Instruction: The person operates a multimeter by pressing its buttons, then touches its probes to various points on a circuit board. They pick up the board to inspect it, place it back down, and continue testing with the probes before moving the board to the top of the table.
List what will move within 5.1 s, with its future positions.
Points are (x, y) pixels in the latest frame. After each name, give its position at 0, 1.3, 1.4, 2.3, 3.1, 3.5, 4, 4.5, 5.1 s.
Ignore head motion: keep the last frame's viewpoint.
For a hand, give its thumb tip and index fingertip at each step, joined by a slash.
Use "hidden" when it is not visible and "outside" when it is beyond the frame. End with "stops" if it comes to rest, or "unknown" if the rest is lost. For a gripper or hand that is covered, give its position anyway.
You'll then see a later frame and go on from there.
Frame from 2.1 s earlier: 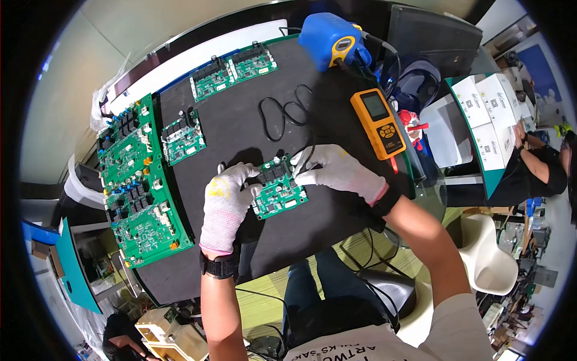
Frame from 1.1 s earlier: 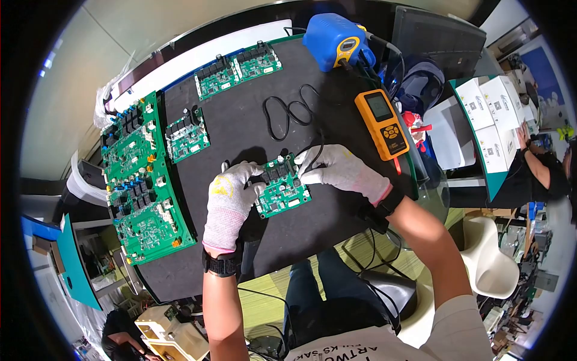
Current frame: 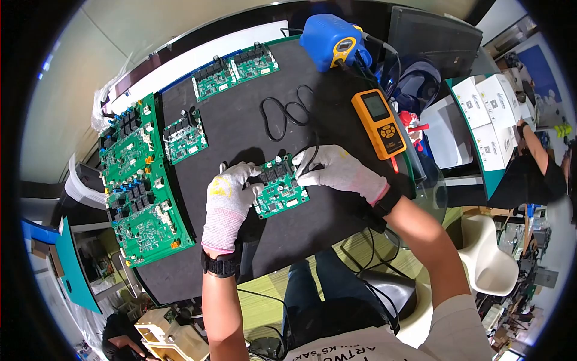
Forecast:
left hand: (258, 188)/(255, 171) (257, 185)/(254, 170) (258, 185)/(255, 171) (266, 225)/(239, 177) (263, 220)/(243, 176) (263, 220)/(243, 175) unknown
right hand: (300, 183)/(302, 175) (303, 187)/(312, 185) (302, 186)/(313, 185) (300, 192)/(313, 189) (301, 186)/(319, 188) (301, 186)/(319, 188) (301, 188)/(319, 187) (299, 190)/(313, 184) (300, 190)/(311, 185)

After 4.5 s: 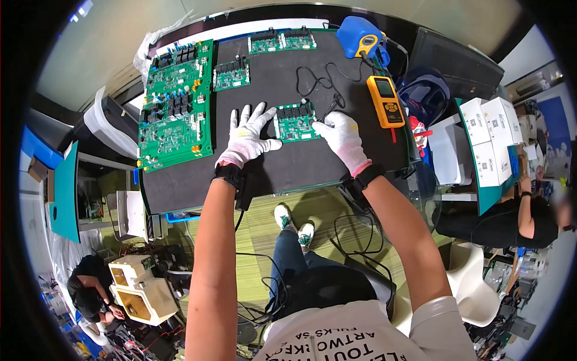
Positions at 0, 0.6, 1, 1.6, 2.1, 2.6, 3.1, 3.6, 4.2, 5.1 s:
right hand: (314, 128)/(326, 128) (315, 127)/(324, 128) (315, 128)/(325, 129) (316, 126)/(329, 130) (315, 128)/(326, 129) (314, 129)/(324, 129) (314, 129)/(324, 129) (314, 128)/(324, 129) (321, 122)/(335, 131) (316, 116)/(309, 107)

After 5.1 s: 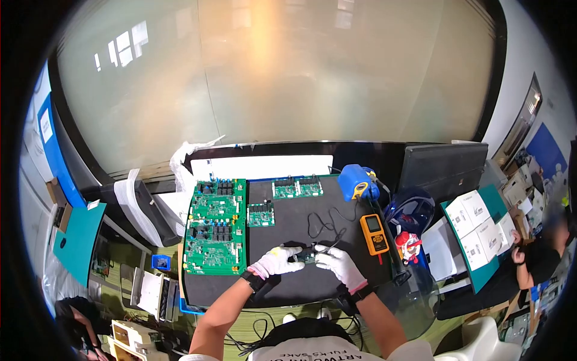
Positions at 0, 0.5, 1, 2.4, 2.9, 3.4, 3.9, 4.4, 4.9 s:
small green circuit board: (307, 255) (314, 241) (339, 246) (344, 252) stops
black multimeter probe with cable: (325, 250) (326, 242) (367, 245) (373, 258) (370, 263) (370, 263) (371, 264) (371, 261) (371, 258)
left hand: (302, 266)/(299, 246) (310, 247)/(308, 237) (335, 257)/(327, 251) (347, 265)/(341, 257) (344, 265)/(335, 259) (345, 267)/(336, 260) (346, 269)/(338, 260) (346, 268)/(339, 259) (347, 266)/(339, 255)
right hand: (322, 255)/(317, 249) (332, 237)/(324, 236) (361, 249)/(361, 239) (357, 267)/(359, 257) (354, 270)/(355, 259) (356, 270)/(358, 262) stops

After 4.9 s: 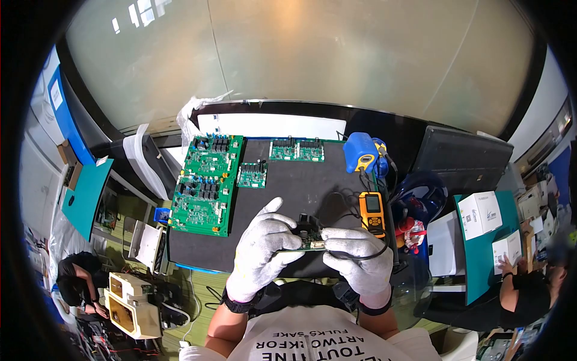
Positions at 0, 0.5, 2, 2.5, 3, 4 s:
small green circuit board: (308, 237) (311, 240) (302, 246) (302, 245) (306, 250) (300, 253)
black multimeter probe with cable: (340, 254) (343, 257) (333, 261) (331, 260) (336, 264) (328, 269)
right hand: (321, 261)/(323, 257) (321, 262)/(322, 253) (312, 268)/(313, 258) (312, 265)/(316, 254) (316, 269)/(319, 258) (307, 273)/(310, 263)

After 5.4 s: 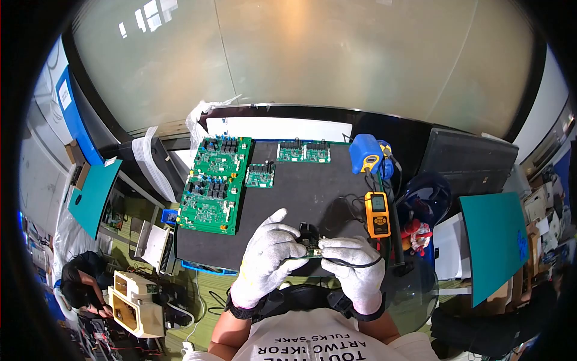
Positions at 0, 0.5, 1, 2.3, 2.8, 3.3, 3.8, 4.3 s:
small green circuit board: (309, 245) (309, 245) (309, 245) (326, 250) (337, 233) (318, 231) (306, 240) (301, 238)
black multimeter probe with cable: (335, 261) (335, 260) (335, 262) (349, 256) (363, 233) (390, 210) (346, 225) (313, 247)
left hand: (308, 262)/(303, 249) (308, 260)/(303, 248) (307, 261)/(302, 250) (319, 253)/(326, 233) (326, 237)/(328, 229) (311, 244)/(313, 238) (296, 258)/(297, 237) (287, 257)/(292, 221)
right hand: (317, 265)/(321, 252) (318, 262)/(321, 251) (316, 267)/(320, 254) (335, 258)/(343, 249) (353, 239)/(356, 228) (377, 215)/(381, 205) (337, 233)/(338, 226) (304, 253)/(304, 247)

